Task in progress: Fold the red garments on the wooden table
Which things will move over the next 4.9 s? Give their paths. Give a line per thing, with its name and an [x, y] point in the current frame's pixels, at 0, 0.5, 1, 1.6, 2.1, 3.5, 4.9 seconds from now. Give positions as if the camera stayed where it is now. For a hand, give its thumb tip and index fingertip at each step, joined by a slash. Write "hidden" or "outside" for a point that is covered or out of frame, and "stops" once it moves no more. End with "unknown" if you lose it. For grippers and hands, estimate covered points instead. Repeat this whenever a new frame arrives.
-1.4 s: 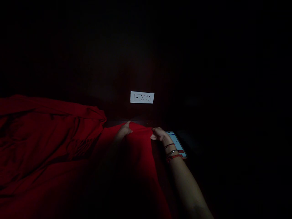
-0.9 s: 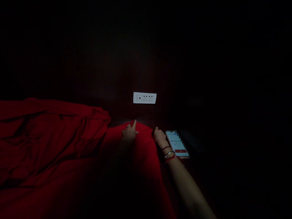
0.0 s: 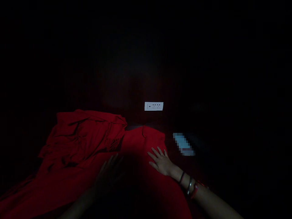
left hand: [123, 172]/[123, 158] [117, 174]/[118, 160] stops
right hand: [149, 163]/[148, 153] [159, 170]/[151, 159] [160, 170]/[154, 162] [164, 171]/[160, 175] [160, 162]/[157, 162] [160, 143]/[160, 143] [136, 165]/[134, 152]

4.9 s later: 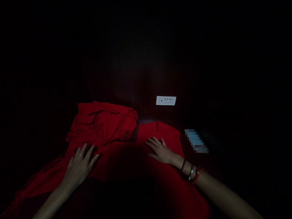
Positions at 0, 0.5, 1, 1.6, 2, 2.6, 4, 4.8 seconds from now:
red long-sleeved top: [157, 163] [158, 165] [158, 165] [159, 164] [159, 164] [160, 164] [161, 161] [164, 163]
right hand: [149, 156]/[147, 144] [155, 163]/[150, 153] [135, 158]/[130, 148] [127, 151]/[123, 144] [129, 146]/[126, 143] [121, 180]/[116, 167] unknown

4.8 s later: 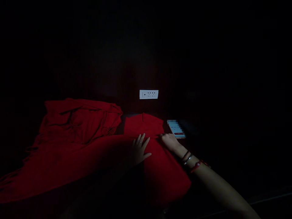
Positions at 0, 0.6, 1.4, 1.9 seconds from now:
left hand: [149, 152]/[148, 138] [146, 145]/[146, 133] [151, 129]/[150, 123] [146, 129]/[145, 129]
right hand: [163, 138]/[161, 139] [162, 140]/[158, 137] [164, 141]/[159, 137] [170, 141]/[162, 135]

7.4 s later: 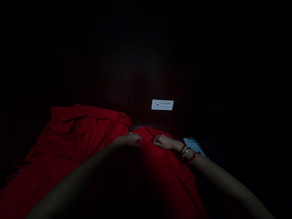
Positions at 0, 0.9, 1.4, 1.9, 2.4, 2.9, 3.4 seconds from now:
red long-sleeved top: [151, 175] [152, 175] [150, 171] [152, 170] [151, 166] stops
left hand: [141, 146]/[141, 143] [142, 147]/[142, 144] [145, 147]/[141, 144] [143, 138]/[139, 130] [137, 129]/[133, 131] [140, 131]/[137, 125] [134, 127]/[135, 124]

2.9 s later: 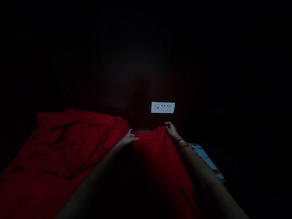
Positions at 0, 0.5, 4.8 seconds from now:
left hand: [138, 137]/[135, 130] [132, 133]/[133, 130] [154, 146]/[152, 136]
right hand: [167, 127]/[165, 124] [162, 131]/[162, 133] [166, 151]/[165, 146]

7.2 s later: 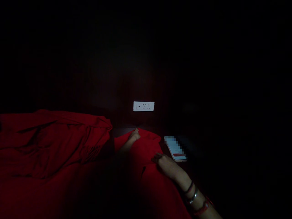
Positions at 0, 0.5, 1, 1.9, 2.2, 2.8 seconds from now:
red long-sleeved top: [141, 173] [140, 177] [140, 177] [138, 183] stops
right hand: [158, 164]/[151, 164] [160, 156]/[151, 151] [162, 157]/[155, 152] [148, 178]/[142, 180] [146, 191]/[142, 185] [169, 182]/[167, 180]

